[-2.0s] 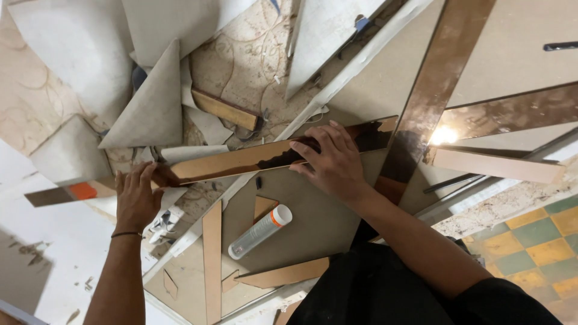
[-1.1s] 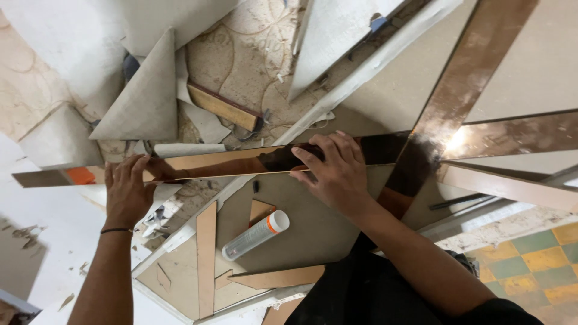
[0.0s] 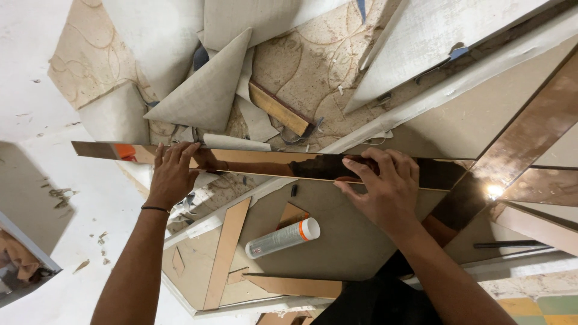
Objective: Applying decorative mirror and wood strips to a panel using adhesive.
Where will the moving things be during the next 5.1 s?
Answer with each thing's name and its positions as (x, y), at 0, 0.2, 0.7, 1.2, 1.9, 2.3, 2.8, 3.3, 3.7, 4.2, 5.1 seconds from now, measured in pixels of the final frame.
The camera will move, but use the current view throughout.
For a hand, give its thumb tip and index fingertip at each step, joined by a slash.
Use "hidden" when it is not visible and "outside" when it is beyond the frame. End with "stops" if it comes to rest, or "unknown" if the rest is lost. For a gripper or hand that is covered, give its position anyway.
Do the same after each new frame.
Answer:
long bronze mirror strip: (257, 162) (256, 163) (278, 150) (270, 153) (279, 151) (278, 151) (276, 152) (279, 152) (276, 152) (266, 155) (268, 158)
left hand: (200, 172)/(196, 144) (200, 172)/(196, 142) (239, 164)/(222, 125) (327, 177)/(323, 145) (334, 173)/(330, 141) (332, 174)/(328, 144) (329, 175)/(328, 144) (330, 175)/(329, 145) (329, 174)/(328, 145) (337, 178)/(332, 148) (335, 177)/(334, 147)
right hand: (340, 177)/(349, 161) (340, 177)/(347, 162) (346, 167)/(355, 148) (348, 169)/(355, 153) (347, 167)/(358, 152) (347, 166)/(357, 154) (348, 168)/(356, 155) (349, 169)/(359, 156) (347, 168)/(356, 156) (350, 177)/(366, 176) (346, 174)/(363, 171)

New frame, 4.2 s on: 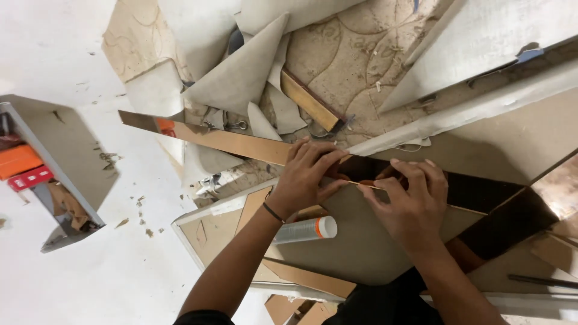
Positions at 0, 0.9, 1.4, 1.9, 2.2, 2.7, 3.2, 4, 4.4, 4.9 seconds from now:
long bronze mirror strip: (275, 152) (272, 156) (271, 157) (277, 154) (278, 152) (272, 161) (275, 160) (272, 157) (264, 157) (263, 145)
short bronze strip offcut: (560, 253) (560, 253) (560, 253) (560, 253) (560, 253) (560, 253) outside (491, 127) (404, 156) (396, 160)
left hand: (349, 181)/(346, 148) (347, 180)/(348, 148) (346, 181)/(352, 150) (348, 179)/(353, 147) (365, 189)/(369, 162) (414, 232)/(414, 201) (428, 229)/(424, 204) (425, 204)/(420, 196) (418, 196)/(406, 184) (452, 188)/(379, 167)
right hand: (363, 180)/(380, 182) (359, 178)/(378, 177) (361, 179)/(381, 180) (369, 176)/(385, 175) (375, 187)/(387, 165) (387, 208)/(387, 188) outside (506, 180)/(500, 143) (427, 166)/(406, 145) (422, 173)/(399, 145)

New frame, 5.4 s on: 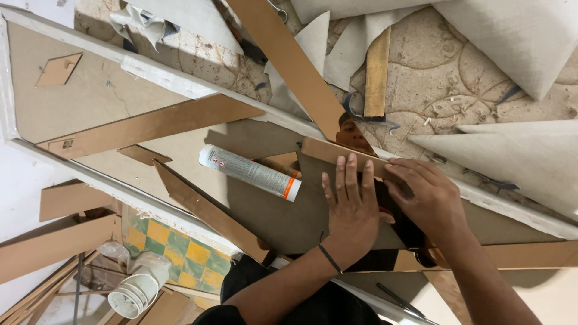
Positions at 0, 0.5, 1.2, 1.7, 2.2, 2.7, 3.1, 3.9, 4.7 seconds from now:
short bronze strip offcut: (349, 159) (351, 160) (351, 152) (351, 152) (351, 149) (351, 151) (338, 152) (350, 156) (355, 155)
thin black pencil: (400, 301) (400, 301) (400, 301) (400, 301) (400, 301) (400, 301) (400, 301) (398, 302) (466, 213)
left hand: (408, 217)/(370, 161) (404, 220)/(371, 159) (407, 215)/(370, 157) (399, 219)/(371, 156) (406, 215)/(371, 155) (398, 213)/(369, 156) (403, 205)/(361, 158) (396, 213)/(363, 164) (400, 216)/(369, 164)
right hand: (385, 177)/(391, 165) (389, 178)/(390, 173) (384, 174)/(386, 161) (388, 172)/(389, 162) (388, 171)/(390, 163) (421, 180)/(443, 156) (547, 267)/(558, 262) (404, 313)/(413, 308) (461, 199)/(456, 184)

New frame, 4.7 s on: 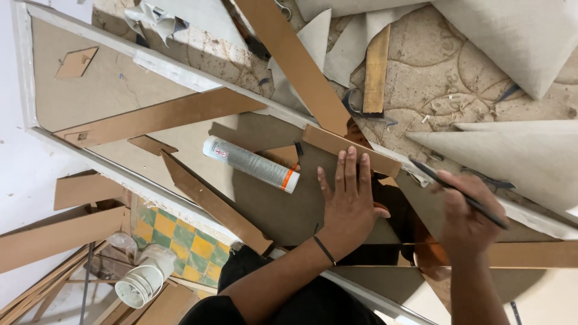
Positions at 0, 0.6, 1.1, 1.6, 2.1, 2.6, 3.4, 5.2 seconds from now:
long bronze mirror strip: (285, 45) (285, 45) (285, 45) (285, 45) (285, 45) (285, 45) (285, 45) (253, 55)
short bronze strip offcut: (351, 151) (354, 150) (357, 143) (359, 144) (356, 143) (356, 143) (357, 146) outside
thin black pencil: (457, 193) (422, 167) (424, 160) (394, 139) (367, 130) (364, 122) (415, 142) outside
left hand: (391, 210)/(365, 158) (399, 211)/(366, 152) (392, 205)/(365, 149) (393, 202)/(366, 149) (393, 199)/(367, 148) (393, 198)/(369, 150) (393, 203)/(368, 146) (393, 197)/(373, 172)
right hand: (450, 192)/(446, 177) (413, 166)/(405, 158) (419, 165)/(413, 152) (391, 146)/(395, 136) (372, 140)/(366, 127) (366, 129)/(359, 122) (419, 145)/(410, 144) (371, 227)/(406, 218)

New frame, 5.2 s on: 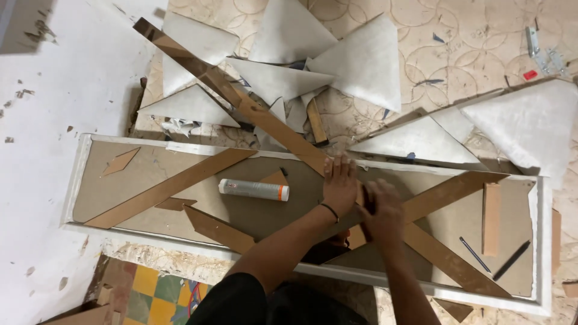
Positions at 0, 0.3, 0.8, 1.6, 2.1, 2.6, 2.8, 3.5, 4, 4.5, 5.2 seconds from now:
long bronze mirror strip: (262, 117) (259, 114) (261, 112) (260, 281) (262, 282) (255, 282) (259, 301) outside (348, 324) (291, 240) (279, 220)
left hand: (365, 168)/(348, 159) (308, 122)/(307, 112) (243, 103)/(254, 94) (263, 291)/(278, 269) (267, 297)/(270, 271) (261, 288)/(267, 267) (265, 305)/(277, 287) outside/(324, 312) (330, 321)/(338, 301) (289, 237)/(297, 221) (269, 226)/(286, 207)
right hand: (362, 201)/(379, 183) (347, 200)/(360, 180) (353, 206)/(367, 186) outside/(484, 310) (438, 308)/(440, 268) (406, 316)/(406, 280) outside/(411, 315) outside (472, 317)/(467, 288) (404, 278)/(406, 246) (383, 253)/(384, 224)

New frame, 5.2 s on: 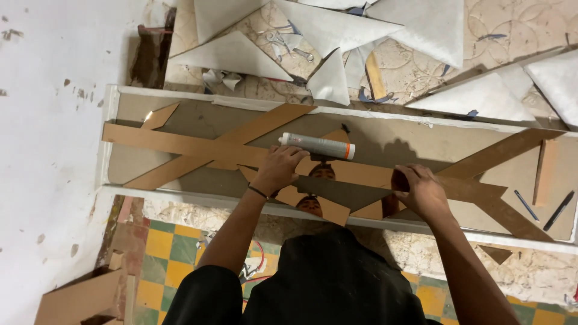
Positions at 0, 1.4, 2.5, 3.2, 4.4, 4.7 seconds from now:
long bronze mirror strip: (303, 166) (312, 170) (297, 150) (294, 154) (306, 139) (314, 140)
adhesive tube with orange band: (317, 145) (312, 134) (309, 119) (308, 129) (307, 113) (307, 113)
left hand: (291, 174)/(307, 154) (310, 146)/(323, 125) (322, 127)/(322, 114) (324, 139)/(328, 118) (327, 146)/(328, 138) (331, 146)/(331, 136)
right hand: (398, 194)/(400, 167) (416, 190)/(420, 167) (403, 160)/(401, 136) (396, 157)/(395, 134) (384, 143)/(386, 119) (383, 143)/(386, 125)

